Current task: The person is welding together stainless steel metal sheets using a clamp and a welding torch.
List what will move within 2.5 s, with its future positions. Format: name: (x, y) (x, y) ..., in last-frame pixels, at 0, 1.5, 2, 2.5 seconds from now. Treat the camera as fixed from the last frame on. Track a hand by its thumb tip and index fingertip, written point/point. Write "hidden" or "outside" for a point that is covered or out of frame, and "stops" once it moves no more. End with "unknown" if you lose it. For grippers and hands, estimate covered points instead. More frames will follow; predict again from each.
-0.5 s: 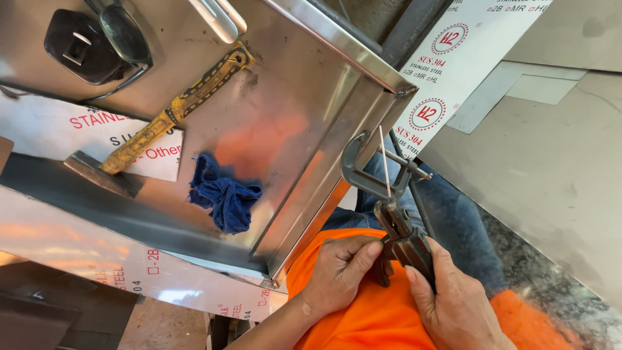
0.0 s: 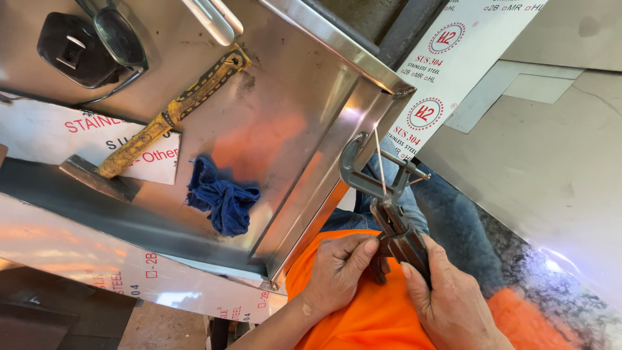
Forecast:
welding electrode holder with rod: (400, 240) (516, 225) (490, 219) (427, 75)
blue cloth rag: (222, 197) (373, 111) stops
left hand: (373, 242)/(384, 252) (371, 139)/(383, 127) (364, 127)/(373, 114) (370, 129)/(374, 114)
right hand: (408, 269)/(421, 230) (500, 247)/(495, 248) (482, 233)/(494, 217) (434, 93)/(445, 61)

